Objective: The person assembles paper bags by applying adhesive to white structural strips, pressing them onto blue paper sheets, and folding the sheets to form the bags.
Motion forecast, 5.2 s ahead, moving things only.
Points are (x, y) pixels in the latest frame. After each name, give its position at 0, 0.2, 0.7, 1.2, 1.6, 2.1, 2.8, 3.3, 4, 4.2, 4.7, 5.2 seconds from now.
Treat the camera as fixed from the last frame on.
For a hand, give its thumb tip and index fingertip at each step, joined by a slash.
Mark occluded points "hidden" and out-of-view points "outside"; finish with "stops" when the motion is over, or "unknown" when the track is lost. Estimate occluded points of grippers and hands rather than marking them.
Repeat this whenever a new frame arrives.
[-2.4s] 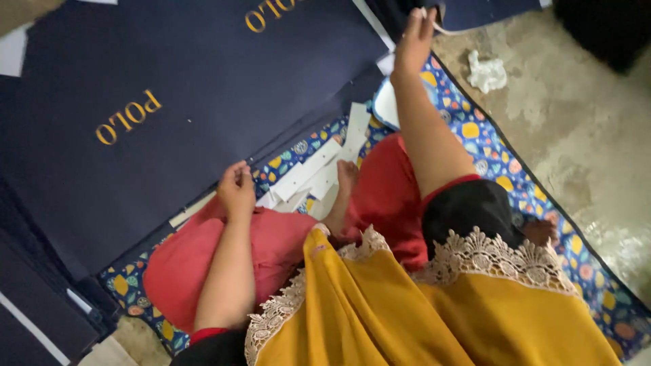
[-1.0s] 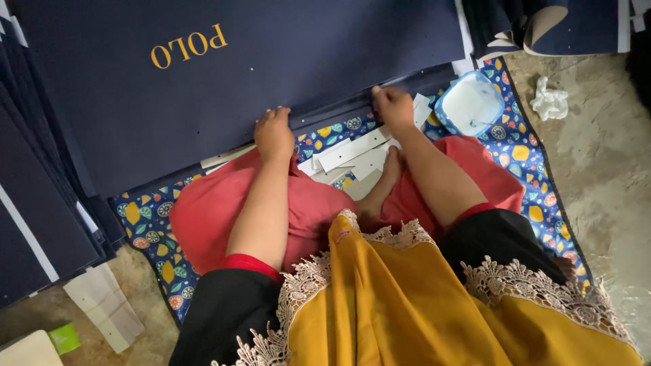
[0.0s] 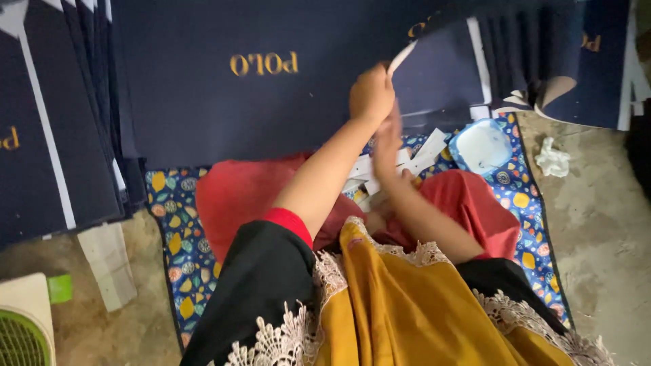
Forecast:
navy POLO paper sheet with beige back: (275, 71) (265, 71) (271, 61) (294, 61) (295, 88) (276, 99) (277, 95) (277, 94) (288, 102) (291, 103) stops
left hand: (387, 77)/(389, 77) (385, 19)/(385, 41) (236, 110)/(231, 109) (248, 118)/(239, 135) (247, 123)/(236, 137) (246, 141)/(234, 136) (228, 149)/(218, 147) (231, 149)/(212, 148) (232, 152)/(212, 147) (233, 152)/(216, 148) (239, 153)/(225, 145) (228, 140)/(210, 141)
right hand: (387, 124)/(395, 101) (354, 127)/(379, 98) (398, 115)/(391, 70) (390, 130)/(377, 105) (384, 130)/(383, 117) (414, 141)/(414, 132) (387, 126)/(384, 134) (381, 131)/(387, 135) (384, 138)/(386, 140) (385, 139)/(387, 141) (395, 126)/(386, 135) (391, 125)/(395, 134)

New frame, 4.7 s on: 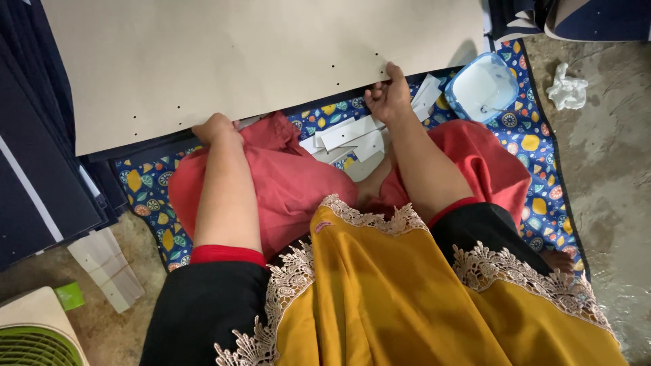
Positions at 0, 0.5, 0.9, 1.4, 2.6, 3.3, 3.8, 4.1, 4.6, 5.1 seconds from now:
navy POLO paper sheet with beige back: (264, 56) (267, 53) (256, 61) (211, 92) stops
bundle of white cardboard strips: (352, 132) (352, 132) (352, 132) (352, 132) (363, 108) (335, 146) (336, 150) (331, 140) (336, 150) (335, 148)
left hand: (222, 123)/(205, 116) (209, 110)/(191, 114) (199, 113)/(185, 123) (194, 98)/(163, 89) (355, 153)/(348, 137) (341, 143)/(338, 122) (340, 141)/(337, 126) (338, 134)/(332, 118) (345, 144)/(339, 132) (340, 138)/(337, 122)
right hand: (390, 64)/(380, 77) (385, 64)/(391, 74) (400, 64)/(391, 80) (417, 61)/(419, 62) (359, 138)/(365, 115) (344, 174)/(341, 151) (345, 178)/(337, 154) (348, 160)/(345, 141) (340, 166)/(341, 147) (344, 165)/(342, 145)

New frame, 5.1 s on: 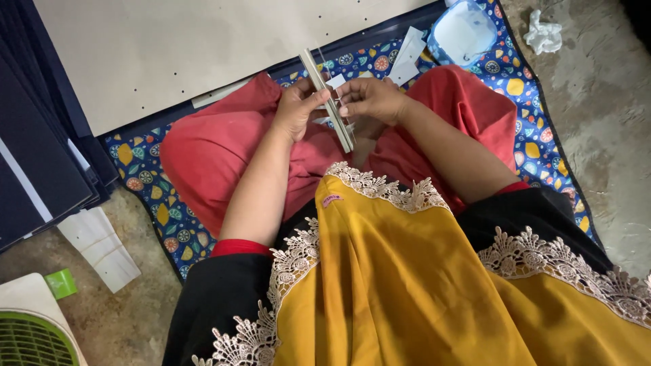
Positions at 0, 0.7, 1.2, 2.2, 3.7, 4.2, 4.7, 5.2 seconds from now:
white cardboard strip: hidden hidden hidden (340, 93) (351, 72) hidden hidden hidden
right hand: (337, 114)/(334, 97) (336, 111)/(334, 94) (345, 96)/(337, 84) (343, 98)/(334, 88) (342, 102)/(335, 83) (355, 80)/(354, 69) (342, 93)/(334, 82) (337, 103)/(333, 85)

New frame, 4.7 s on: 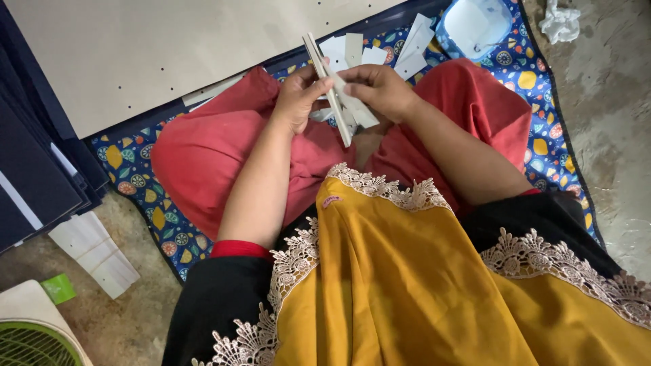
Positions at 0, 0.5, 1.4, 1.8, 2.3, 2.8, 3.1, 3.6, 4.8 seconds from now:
left hand: (330, 79)/(329, 61) (333, 82)/(330, 61) (335, 81)/(330, 68) (318, 75)/(311, 60) (328, 83)/(323, 64) (335, 83)/(326, 57) (336, 82)/(329, 58) (333, 82)/(328, 67) (337, 89)/(331, 65)
right hand: (344, 90)/(335, 78) (339, 102)/(334, 81) (347, 92)/(343, 80) (372, 80)/(367, 69) (331, 109)/(329, 82) (331, 107)/(326, 80) (334, 107)/(326, 81) (333, 99)/(331, 90) (336, 110)/(332, 83)

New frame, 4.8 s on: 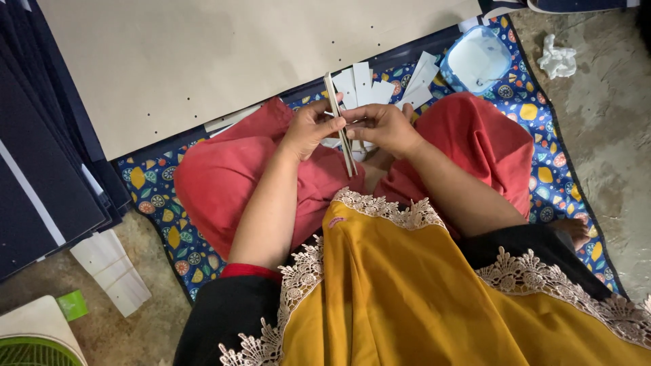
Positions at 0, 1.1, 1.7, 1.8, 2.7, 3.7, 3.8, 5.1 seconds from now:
bundle of white cardboard strips: (341, 125) (351, 133) (351, 130) (351, 130) (345, 124) (337, 122) (335, 120) (343, 122)
left hand: (349, 120)/(343, 97) (361, 134)/(356, 107) (359, 125)/(352, 103) (357, 124)/(351, 103) (349, 114)/(348, 100) (340, 107)/(336, 98) (338, 106)/(335, 97) (345, 109)/(339, 90)
right hand: (348, 138)/(344, 114) (355, 121)/(360, 90) (354, 117)/(362, 89) (354, 115)/(361, 88) (377, 96)/(381, 71) (367, 109)/(361, 93) (375, 105)/(374, 86) (348, 127)/(347, 103)

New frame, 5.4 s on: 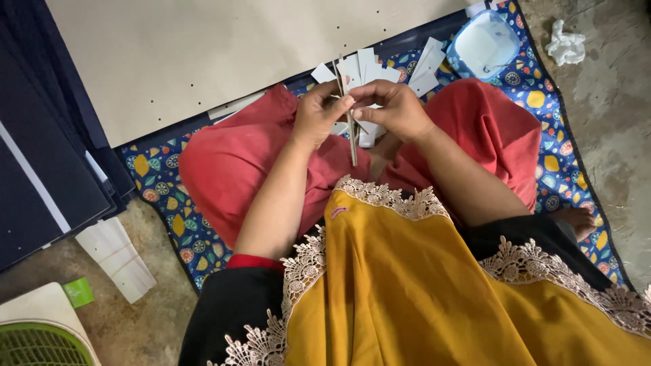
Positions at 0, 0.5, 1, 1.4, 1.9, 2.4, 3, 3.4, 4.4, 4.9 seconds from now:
bundle of white cardboard strips: (348, 112) (363, 124) (367, 130) (357, 127) (347, 111) (343, 107) stops
left hand: (353, 94)/(348, 79) (366, 111)/(371, 91) (371, 118)/(371, 95) (361, 113)/(364, 96) (352, 95)/(348, 85) (340, 87)/(337, 75) (335, 89)/(331, 77) stops
right hand: (350, 116)/(350, 93) (368, 135)/(369, 101) (374, 137)/(373, 104) (369, 129)/(364, 101) (381, 96)/(378, 75) (347, 122)/(349, 89) (350, 115)/(357, 84) (345, 124)/(347, 95) (346, 122)/(345, 93) (345, 118)/(345, 93)

